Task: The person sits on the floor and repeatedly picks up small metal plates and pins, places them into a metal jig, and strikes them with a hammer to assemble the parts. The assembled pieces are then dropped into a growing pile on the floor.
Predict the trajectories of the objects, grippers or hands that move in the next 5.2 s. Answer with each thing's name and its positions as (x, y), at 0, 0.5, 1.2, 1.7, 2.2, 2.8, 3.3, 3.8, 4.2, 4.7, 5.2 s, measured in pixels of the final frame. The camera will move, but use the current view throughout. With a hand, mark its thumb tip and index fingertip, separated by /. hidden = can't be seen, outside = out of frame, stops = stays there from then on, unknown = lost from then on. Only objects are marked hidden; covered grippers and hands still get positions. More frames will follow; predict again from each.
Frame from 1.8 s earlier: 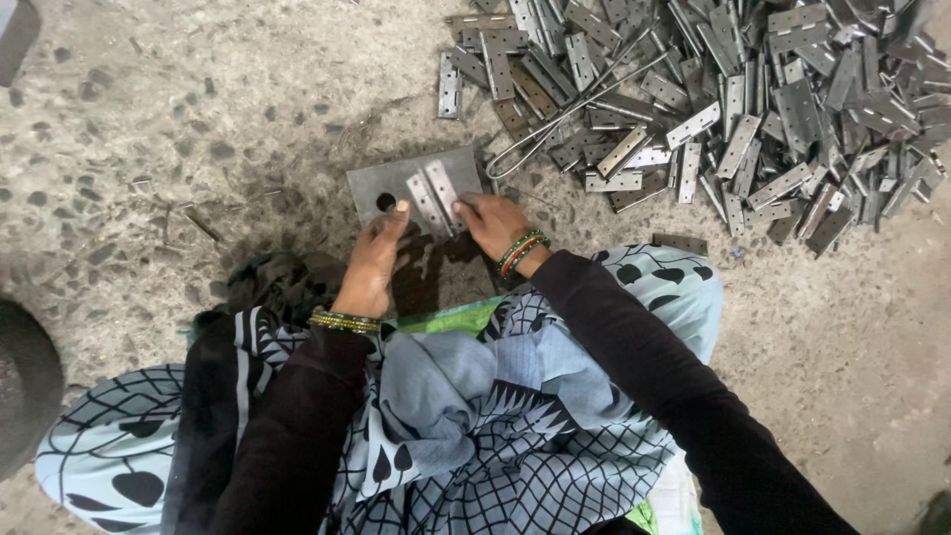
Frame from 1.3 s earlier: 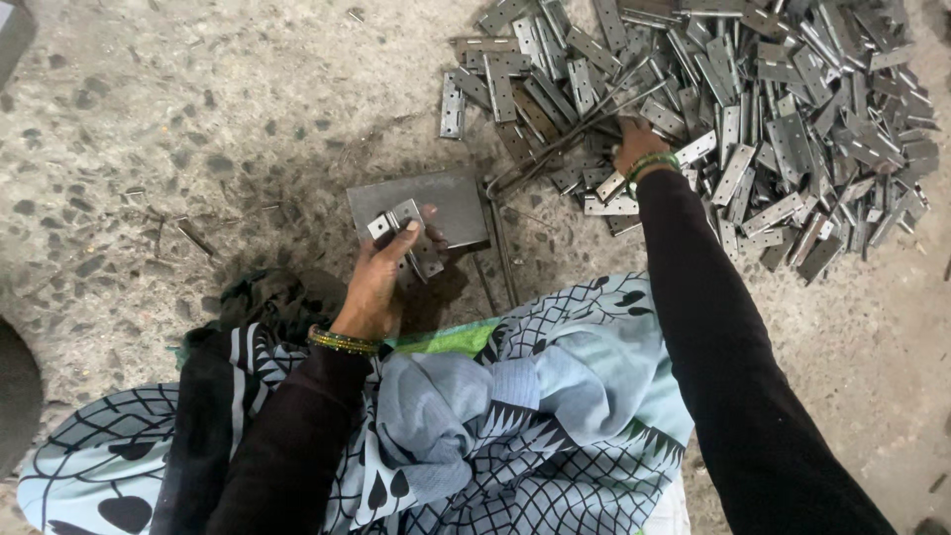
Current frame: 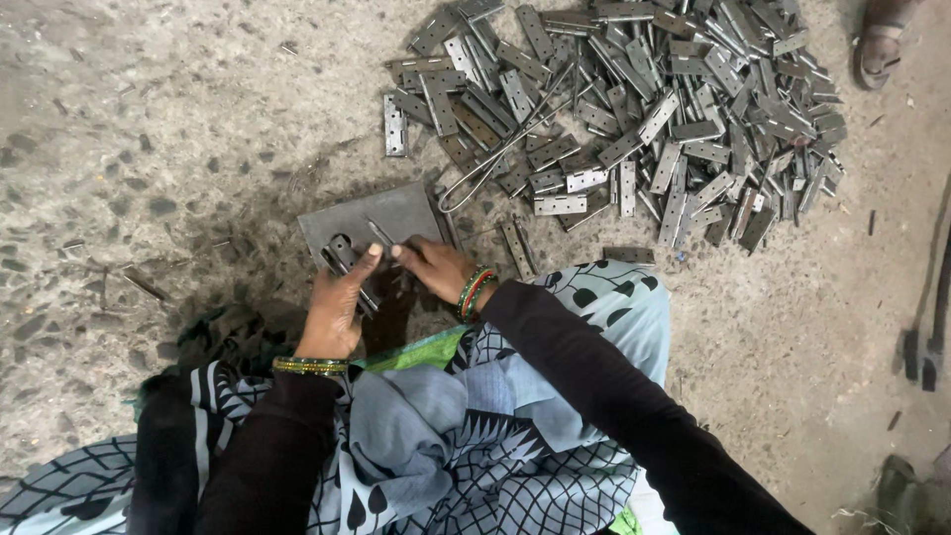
first bunch of steel hinges: (349, 272) (345, 276) (359, 283) (356, 274) (354, 270) (355, 273) (351, 261) (356, 274) (371, 265) (357, 270) (328, 261)
steel hinge: hidden hidden hidden hidden (537, 136) (417, 233) (389, 285) hidden hidden hidden hidden
left hand: (376, 254)/(370, 248) (335, 244)/(359, 241) (359, 245)/(372, 246) (363, 244)/(362, 230) (359, 242)/(359, 229) (358, 243)/(360, 240) (361, 239)/(367, 235) (361, 248)/(368, 243) (361, 244)/(358, 237) (362, 246)/(371, 235) (329, 236)/(330, 228)
right hand: (400, 250)/(412, 250) (387, 259)/(390, 246) (584, 187)/(585, 159) (547, 167)/(546, 142) (518, 147)/(534, 131) (428, 253)/(423, 209) (380, 289)/(380, 261) (592, 141)/(627, 126) (464, 222)/(466, 221) (562, 207)/(561, 174) (508, 134)/(506, 107)

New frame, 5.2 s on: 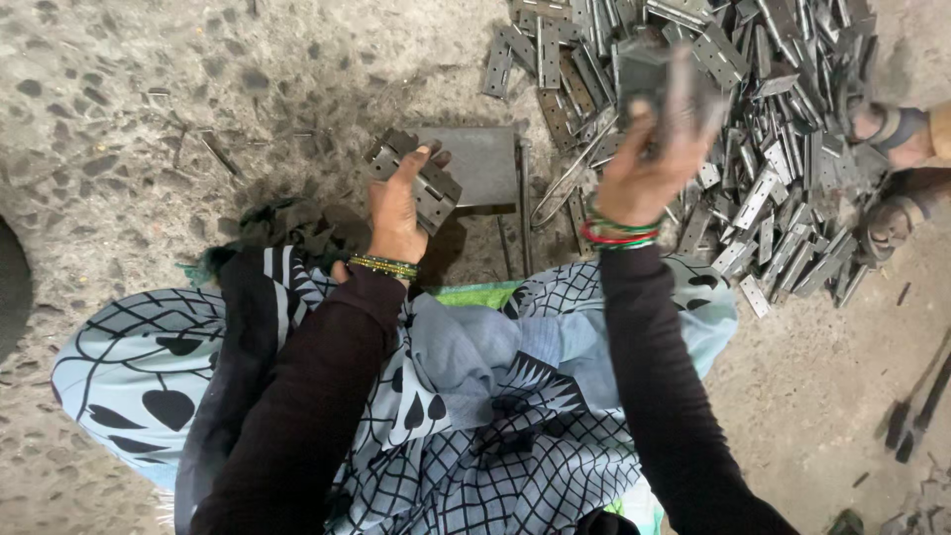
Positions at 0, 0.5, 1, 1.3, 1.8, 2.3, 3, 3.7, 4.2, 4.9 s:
first bunch of steel hinges: (416, 180) (411, 185) (429, 177) (411, 157) (426, 158) (419, 164) (403, 158) (393, 154) (388, 160) (406, 161)
steel hinge: (654, 82) (494, 174) (468, 155) (444, 142) hidden hidden hidden hidden hidden hidden
steel hinge: hidden hidden hidden hidden hidden (556, 138) (518, 122) (498, 104) (510, 105) (455, 174)
left hand: (427, 155)/(427, 148) (423, 150)/(423, 163) (442, 152)/(402, 167) (403, 139)/(414, 124) (439, 140)/(444, 131) (431, 137)/(438, 133) (416, 141)/(411, 126) (399, 130)/(392, 123) (397, 131)/(398, 131) (428, 147)/(415, 136)
right hand: (640, 106)/(660, 77) (498, 178)/(512, 164) (470, 156)/(467, 153) (456, 168)/(451, 143) (582, 103)/(622, 85) (565, 131)/(579, 127) (515, 150)/(531, 119) (508, 109)/(505, 114) (510, 128)/(514, 140) (475, 190)/(461, 182)

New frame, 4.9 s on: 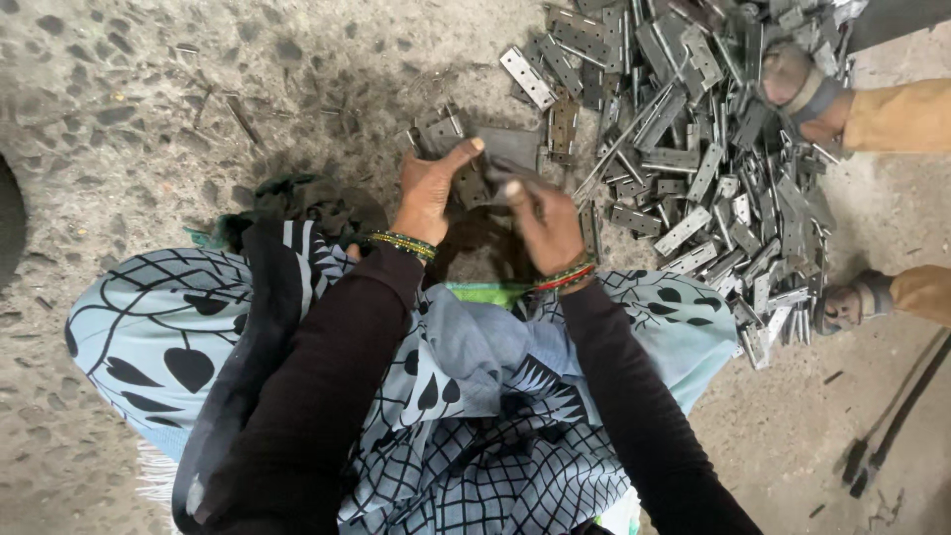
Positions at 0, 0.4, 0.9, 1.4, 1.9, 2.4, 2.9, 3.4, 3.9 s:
first bunch of steel hinges: (450, 156) (513, 156) (508, 157) (506, 160) (503, 160) (509, 158) (503, 161) (513, 161) (514, 158)
bolt-shaped metal hammer: (546, 213) (546, 213) (547, 192) (623, 152) (579, 157) (506, 172) (546, 169) (582, 153) (591, 141)
left hand: (478, 145)/(459, 133) (531, 185)/(522, 127) (520, 189)/(517, 139) stops
right hand: (517, 193)/(501, 184) (537, 235)/(562, 222) (530, 215)/(555, 221) (580, 184)/(569, 191) (561, 212)/(545, 199) (520, 200)/(524, 211) (554, 196)/(557, 211) (573, 193)/(568, 210) (572, 207)/(565, 202)

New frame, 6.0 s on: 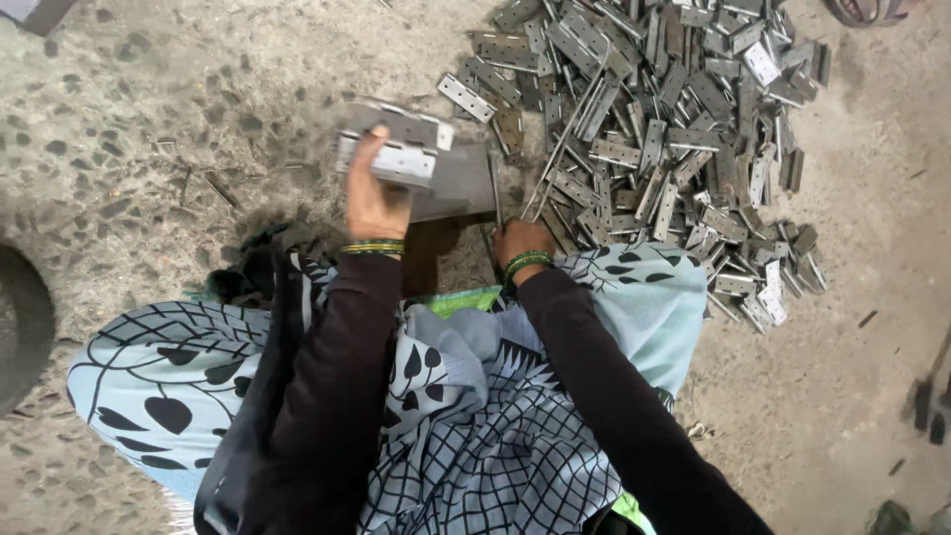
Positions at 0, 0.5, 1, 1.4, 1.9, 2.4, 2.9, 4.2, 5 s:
second bunch of steel hinges: hidden hidden (553, 130) (458, 187) (437, 172) (347, 147) (372, 178) (386, 176) (375, 178)
bolt-shaped metal hammer: (496, 196) (483, 228) stops
dark folded steel hinge: hidden hidden hidden hidden hidden hidden (463, 137) (415, 160) (364, 122)
right hand: (497, 229)/(514, 235) (550, 178)/(553, 176) (549, 155)/(567, 148) (466, 183)/(470, 194) (459, 150)/(446, 159) (459, 109)/(473, 93) (461, 164)/(467, 173) (440, 183)/(441, 168) (443, 109)/(448, 98)

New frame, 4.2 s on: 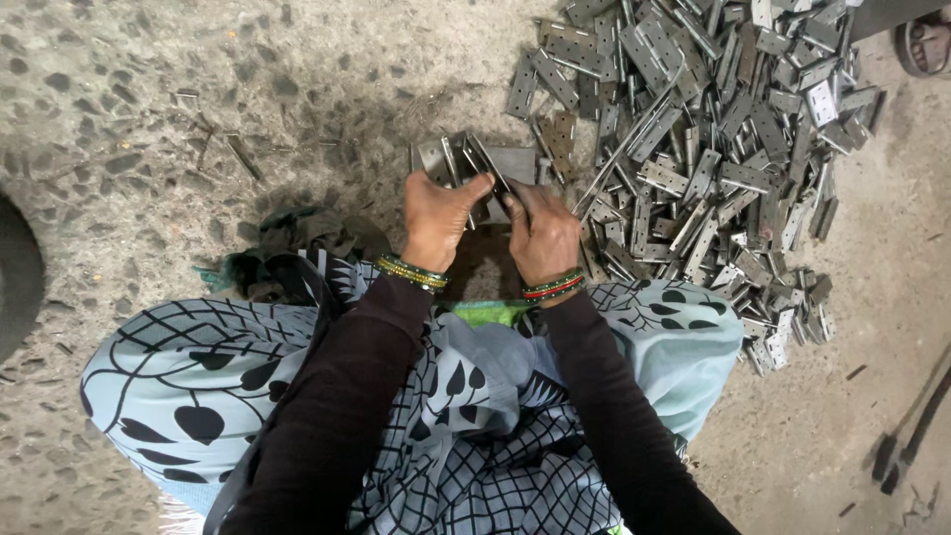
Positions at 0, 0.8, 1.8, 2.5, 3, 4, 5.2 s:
second bunch of steel hinges: (450, 175) (432, 171) (424, 169) (423, 158) (427, 162) (453, 174) (438, 174)
dark folded steel hinge: (489, 166) (447, 117) stops
brownish steel hinge: hidden hidden (551, 143) (564, 142) (551, 127) (500, 181) hidden
rusty steel hinge: hidden hidden hidden hidden hidden (541, 149) (566, 148)
left hand: (492, 179)/(481, 175) (441, 148)/(436, 155) (452, 150)/(446, 151) (448, 149)/(447, 150) (455, 153)/(421, 169) (493, 183)/(481, 169) (459, 162)/(458, 163)
right hand: (510, 196)/(512, 179) (506, 102)/(512, 90) (512, 172)/(517, 180) (568, 162)/(575, 145) (554, 145)/(534, 164) (526, 199)/(522, 195) (575, 153)/(599, 153)

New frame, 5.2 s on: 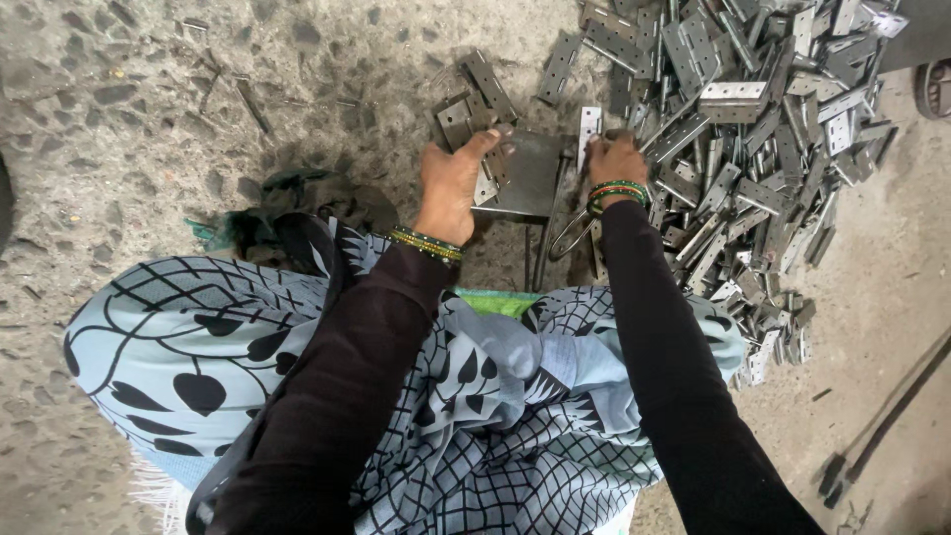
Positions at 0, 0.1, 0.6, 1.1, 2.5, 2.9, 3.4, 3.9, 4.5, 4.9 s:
second bunch of steel hinges: (470, 146) (468, 144) (469, 142) (478, 138) (470, 141) (467, 141) (478, 172) (479, 167) (475, 172) (487, 169)
rusty steel hinge: (588, 137) (588, 140) (690, 86) (532, 135) hidden hidden hidden hidden hidden hidden
grey steel hinge: (559, 68) (559, 68) (559, 68) (559, 68) (582, 83) (572, 164) (523, 185) (527, 201) hidden hidden
steel hinge: hidden hidden hidden hidden hidden hidden hidden hidden (686, 134) (546, 149)
left hand: (496, 136)/(491, 137) (496, 136)/(495, 137) (490, 135)/(493, 127) (517, 143)/(502, 143) (499, 141)/(493, 138) (496, 143)/(489, 141) (516, 171)/(501, 167) (513, 164)/(494, 161) (504, 160)/(487, 154) (511, 145)/(477, 141)
right hand: (597, 143)/(620, 147) (592, 140)/(614, 144) (664, 120)/(662, 89) (552, 167)/(550, 157) (601, 85)/(595, 103) (580, 182)/(569, 183) (550, 200)/(538, 199) (532, 217)/(528, 193) (668, 141)/(680, 145) (567, 171)/(566, 172)

